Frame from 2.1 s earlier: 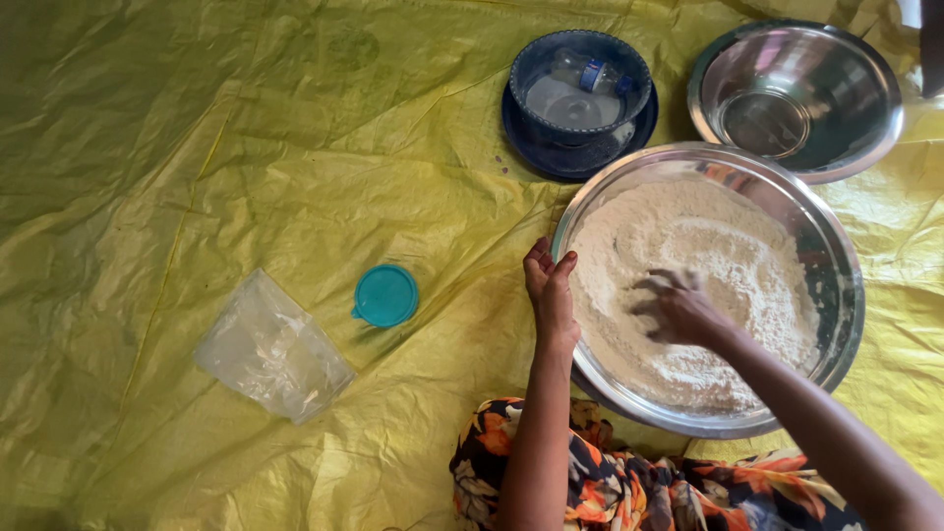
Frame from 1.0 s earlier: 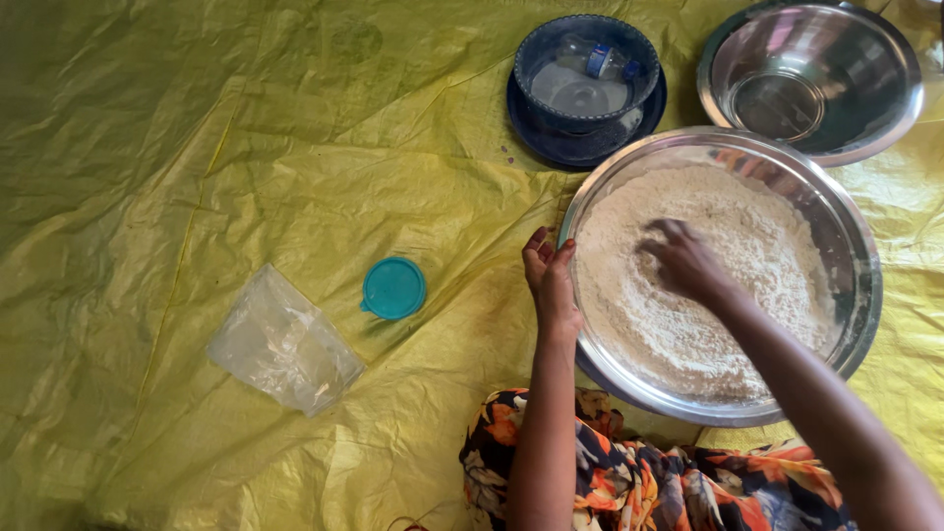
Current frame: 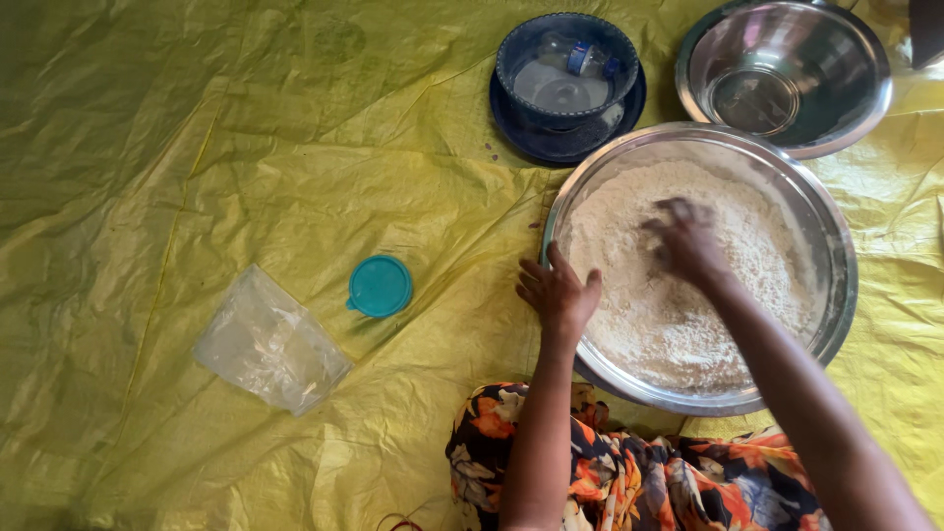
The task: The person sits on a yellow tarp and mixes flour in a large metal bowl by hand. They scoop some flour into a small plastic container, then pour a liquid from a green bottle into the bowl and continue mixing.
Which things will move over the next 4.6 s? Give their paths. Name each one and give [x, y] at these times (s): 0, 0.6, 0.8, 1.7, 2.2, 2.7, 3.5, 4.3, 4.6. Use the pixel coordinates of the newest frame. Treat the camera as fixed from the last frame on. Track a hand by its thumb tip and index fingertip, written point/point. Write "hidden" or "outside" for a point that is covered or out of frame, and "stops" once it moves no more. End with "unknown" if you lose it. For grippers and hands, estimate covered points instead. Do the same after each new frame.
left hand: [593, 270]/[543, 242] [585, 290]/[544, 259] [589, 297]/[542, 265] [596, 293]/[544, 263] [594, 289]/[544, 260] [608, 271]/[569, 239] [602, 279]/[569, 241] [602, 281]/[570, 238] [601, 287]/[568, 243]
right hand: [646, 252]/[640, 232] [629, 366]/[618, 351] [682, 295]/[669, 284] [771, 262]/[796, 274] [647, 250]/[688, 247] [652, 359]/[646, 322] [656, 233]/[676, 216] [676, 261]/[700, 277] [705, 311]/[744, 322]

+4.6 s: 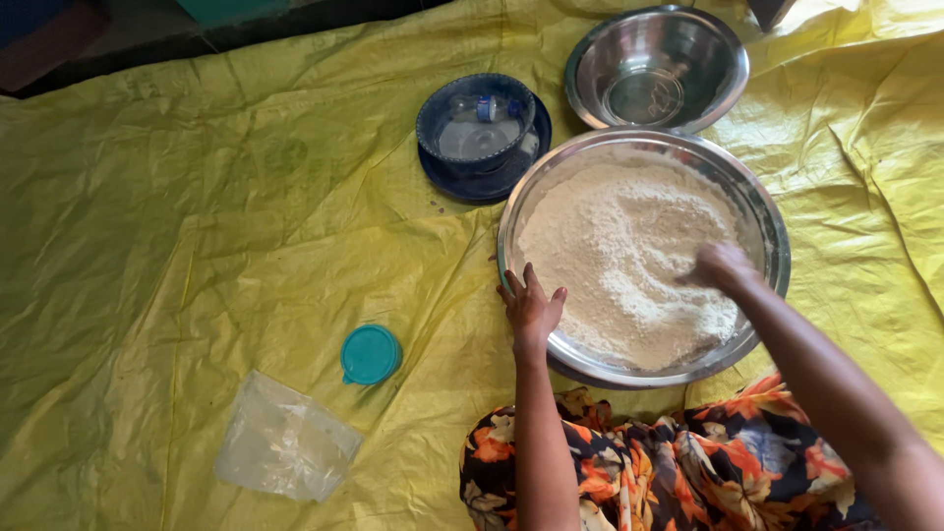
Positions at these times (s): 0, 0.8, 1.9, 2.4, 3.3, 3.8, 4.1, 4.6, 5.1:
left hand: [565, 293]/[525, 265] [563, 286]/[516, 264] [556, 287]/[508, 269] stops
right hand: [674, 283]/[711, 281] [606, 280]/[599, 271] [679, 232]/[711, 221] [595, 300]/[619, 272] [622, 268]/[638, 262] [652, 210]/[683, 191] [632, 302]/[632, 275] [656, 244]/[667, 228] [653, 317]/[637, 299]

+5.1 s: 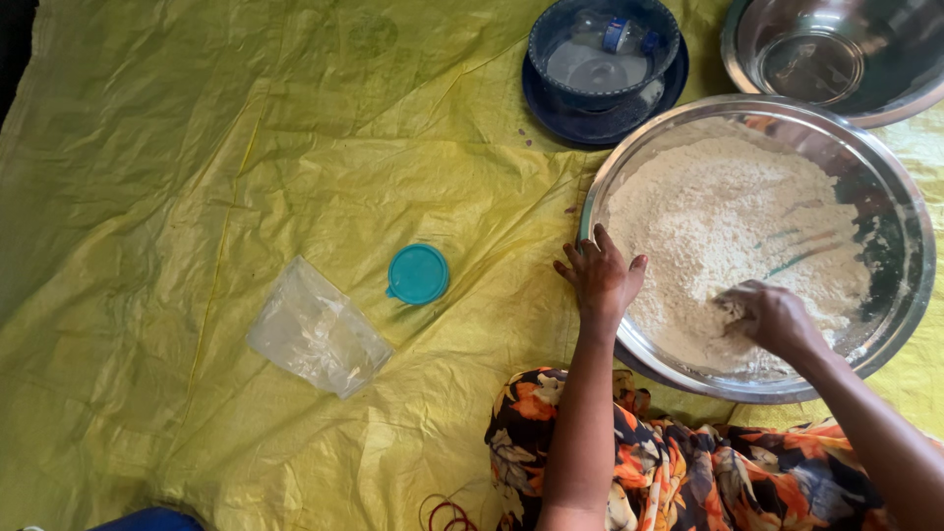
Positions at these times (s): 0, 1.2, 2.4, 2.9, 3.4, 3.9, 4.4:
large steel bowl of flour: [757, 248] [758, 246] [749, 236] [732, 238] [742, 238] [738, 247] [747, 247]
green plastic bottle: hidden hidden hidden hidden hidden outside [839, 255]
left hand: [645, 257]/[591, 225] [650, 266]/[596, 231] [629, 250]/[580, 213] [609, 245]/[574, 209] [620, 247]/[587, 212] [629, 257]/[594, 221] [738, 332]/[715, 246]
right hand: [730, 320]/[718, 295] [805, 239]/[870, 239] [786, 293]/[788, 256] outside outside outside [712, 287]/[706, 274]

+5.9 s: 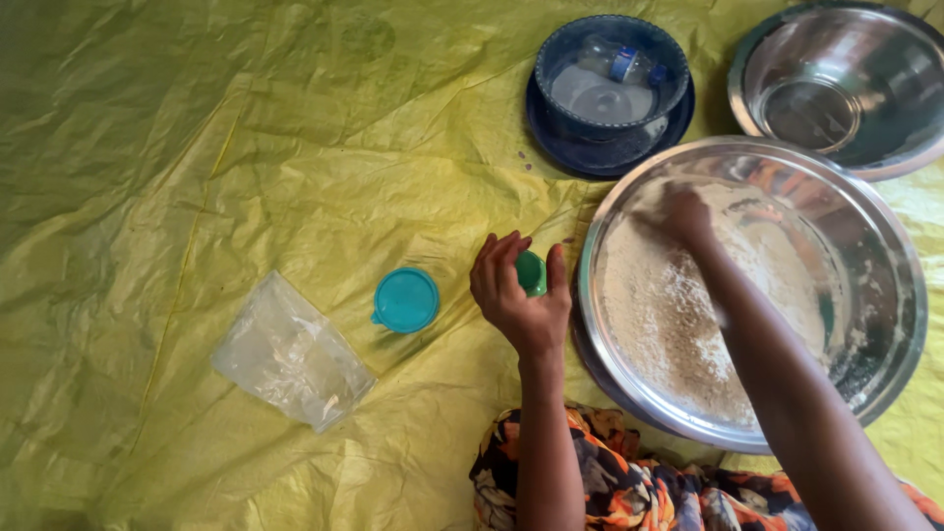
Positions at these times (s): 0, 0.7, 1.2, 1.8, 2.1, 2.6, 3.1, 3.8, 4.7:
large steel bowl of flour: [752, 294] [752, 294] [760, 293] [760, 293] [762, 288] [762, 293] [760, 292] [749, 290] [729, 269]
left hand: [557, 249]/[528, 245] [654, 309]/[635, 282] [635, 288]/[572, 271] [592, 265]/[564, 279] [569, 269]/[558, 281] [564, 272]/[554, 284] [564, 272]/[567, 278] [561, 270]/[558, 282] [578, 260]/[570, 282]
right hand: [628, 219]/[657, 187] [764, 311]/[757, 286] [717, 219]/[743, 197] [616, 247]/[620, 258] [635, 345]/[628, 329] [688, 283]/[686, 265] [640, 375]/[640, 361] [779, 318]/[799, 302] [733, 249]/[758, 237]

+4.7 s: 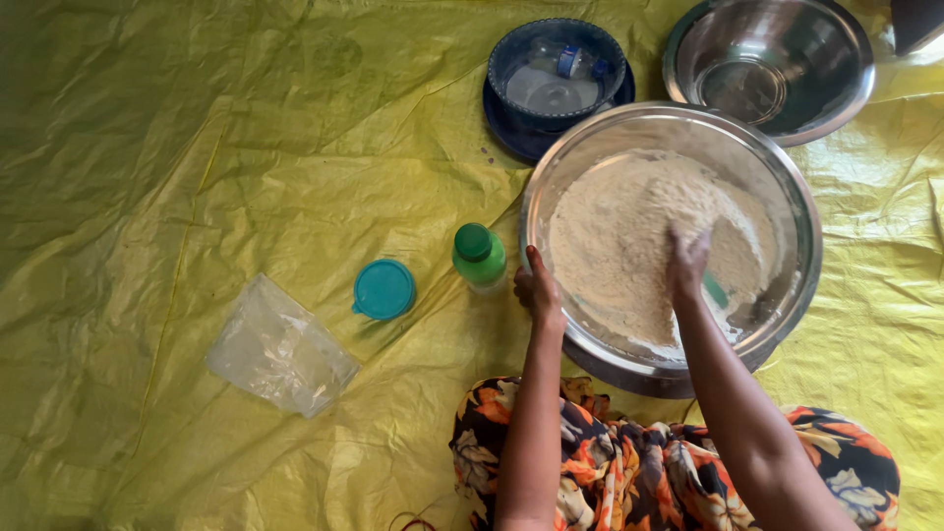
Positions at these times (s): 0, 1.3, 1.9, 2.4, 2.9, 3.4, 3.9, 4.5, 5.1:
left hand: [533, 245]/[532, 268] [552, 283]/[533, 278] [554, 286]/[515, 260] [551, 286]/[515, 258] [552, 289]/[513, 260] [551, 291]/[512, 264] [555, 292]/[516, 260] [559, 288]/[519, 254] [557, 292]/[520, 263]
right hand: [671, 225]/[696, 214] [685, 285]/[712, 302] [594, 234]/[615, 199] [628, 316]/[613, 290] [665, 238]/[704, 193] [578, 297]/[575, 250] [668, 269]/[679, 221] [613, 310]/[641, 265] [721, 252]/[728, 222]

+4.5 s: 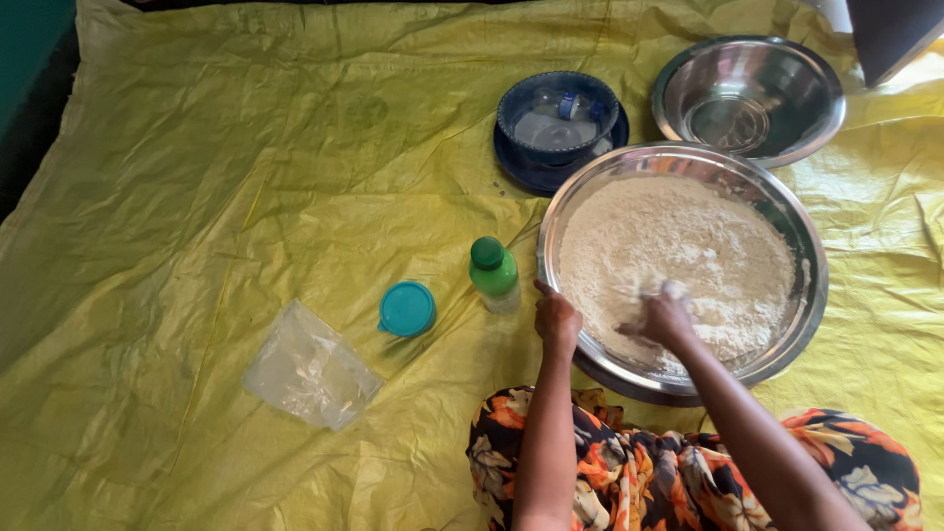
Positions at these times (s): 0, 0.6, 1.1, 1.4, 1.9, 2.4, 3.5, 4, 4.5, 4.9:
right hand: [620, 331]/[644, 289] [716, 271]/[719, 243] [604, 233]/[629, 198] [574, 291]/[581, 268] [689, 303]/[678, 287] [605, 279]/[619, 254] [672, 249]/[674, 244] [653, 237]/[678, 221] [673, 337]/[661, 321] [693, 261]/[701, 250]

